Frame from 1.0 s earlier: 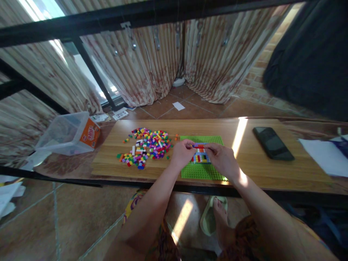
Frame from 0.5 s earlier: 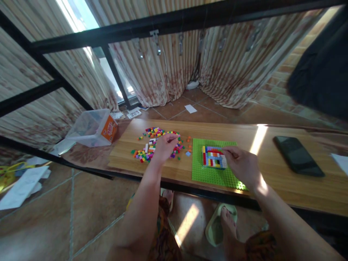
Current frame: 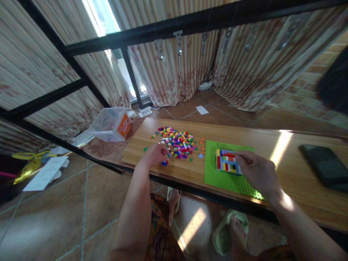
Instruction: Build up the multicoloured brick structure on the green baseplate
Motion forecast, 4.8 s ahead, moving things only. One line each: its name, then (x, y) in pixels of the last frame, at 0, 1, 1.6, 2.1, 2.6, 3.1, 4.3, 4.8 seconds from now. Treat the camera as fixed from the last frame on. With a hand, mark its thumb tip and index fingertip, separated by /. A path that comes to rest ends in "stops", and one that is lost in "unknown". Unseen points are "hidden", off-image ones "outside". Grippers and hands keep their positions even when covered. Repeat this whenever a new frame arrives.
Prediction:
small red brick: hidden hidden hidden hidden (240, 155) (265, 148) hidden (234, 156)
left hand: (166, 158)/(169, 156) (173, 157)/(178, 154) (190, 151)/(191, 150) (224, 156)/(226, 154) (234, 155)/(235, 152) (232, 147)/(232, 143) (221, 151)/(224, 150) (228, 159)/(232, 155)
right hand: (238, 156)/(234, 156) (238, 156)/(233, 156) (236, 154)/(231, 154) (228, 154)/(226, 155) (241, 153)/(240, 152) (266, 147)/(262, 146) (240, 156)/(237, 161) (239, 155)/(236, 162)

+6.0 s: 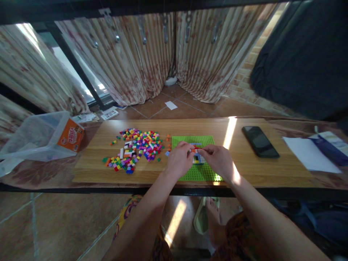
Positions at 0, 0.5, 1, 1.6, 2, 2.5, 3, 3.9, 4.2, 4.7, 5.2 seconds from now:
long white brick: (122, 153) (122, 153) (122, 153) (122, 153) (122, 153) (122, 153) (122, 153) hidden hidden hidden (149, 146)
left hand: (193, 152)/(195, 150) (193, 154)/(195, 150) (192, 154)/(194, 148) (192, 155)/(194, 148) (192, 155)/(194, 149) (180, 141)/(185, 146) unknown
right hand: (198, 149)/(201, 156) (198, 149)/(200, 156) (195, 149)/(200, 155) (197, 149)/(199, 152) (198, 149)/(198, 153) (202, 136)/(199, 136) (166, 145)/(165, 141) (172, 154)/(171, 155) (175, 155)/(172, 156) (177, 155)/(174, 156) (177, 153)/(176, 152)

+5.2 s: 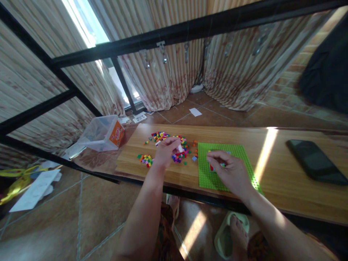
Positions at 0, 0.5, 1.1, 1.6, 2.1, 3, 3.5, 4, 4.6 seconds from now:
long white brick: (180, 148) (212, 152) (219, 157) (163, 136) (185, 144) (223, 151) (219, 153) (223, 154) (231, 152)
left hand: (180, 140)/(179, 141) (212, 145)/(207, 149) (222, 153)/(217, 156) (161, 134)/(160, 138) (183, 145)/(182, 143) (207, 152)/(211, 151) (211, 156)/(216, 153) (211, 156)/(216, 154) (211, 158)/(216, 156)
right hand: (208, 158)/(205, 157) (211, 155)/(207, 152) (219, 152)/(218, 153) (190, 167)/(188, 168) (191, 157)/(190, 158) (231, 149)/(226, 152) (226, 151)/(222, 154) (231, 154)/(226, 155) (240, 154)/(235, 156)

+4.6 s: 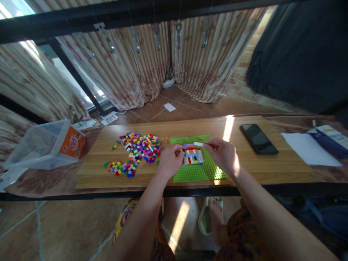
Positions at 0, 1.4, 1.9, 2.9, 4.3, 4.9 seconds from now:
left hand: (182, 153)/(186, 150) (183, 155)/(186, 150) (185, 155)/(187, 151) (146, 152)/(148, 148) (151, 151)/(153, 149) (180, 150)/(182, 151)
right hand: (205, 145)/(202, 148) (201, 149)/(198, 147) (198, 150)/(197, 147) (202, 148)/(201, 147) (199, 152)/(199, 151) (202, 148)/(200, 147)

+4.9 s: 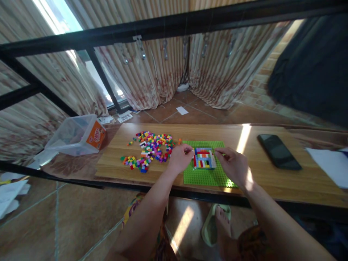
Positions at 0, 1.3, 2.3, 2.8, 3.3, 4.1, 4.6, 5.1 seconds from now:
left hand: (193, 153)/(195, 153) (197, 158)/(199, 155) (197, 161)/(196, 150) (201, 161)/(201, 155) (186, 154)/(187, 148) (147, 149)/(150, 142) (172, 154)/(176, 150) (178, 156)/(181, 157)
right hand: (217, 153)/(213, 152) (216, 154)/(212, 155) (221, 152)/(216, 151) (215, 155)/(213, 155) (206, 158)/(212, 154) (206, 157)/(210, 153) (203, 159)/(206, 150) (207, 154)/(208, 148)

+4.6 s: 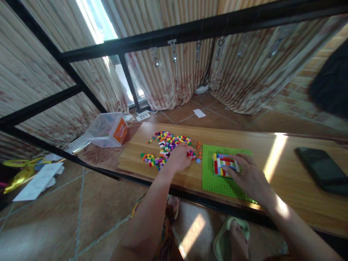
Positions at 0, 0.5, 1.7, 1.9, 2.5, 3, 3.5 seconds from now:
left hand: (191, 156)/(195, 153) (197, 159)/(200, 160) (232, 171)/(236, 170) (234, 171)/(236, 171) (230, 170)/(228, 157) stops
right hand: (225, 166)/(228, 157) (232, 161)/(232, 155) (246, 160)/(239, 158) (244, 161)/(239, 159) (235, 166)/(234, 158) stops

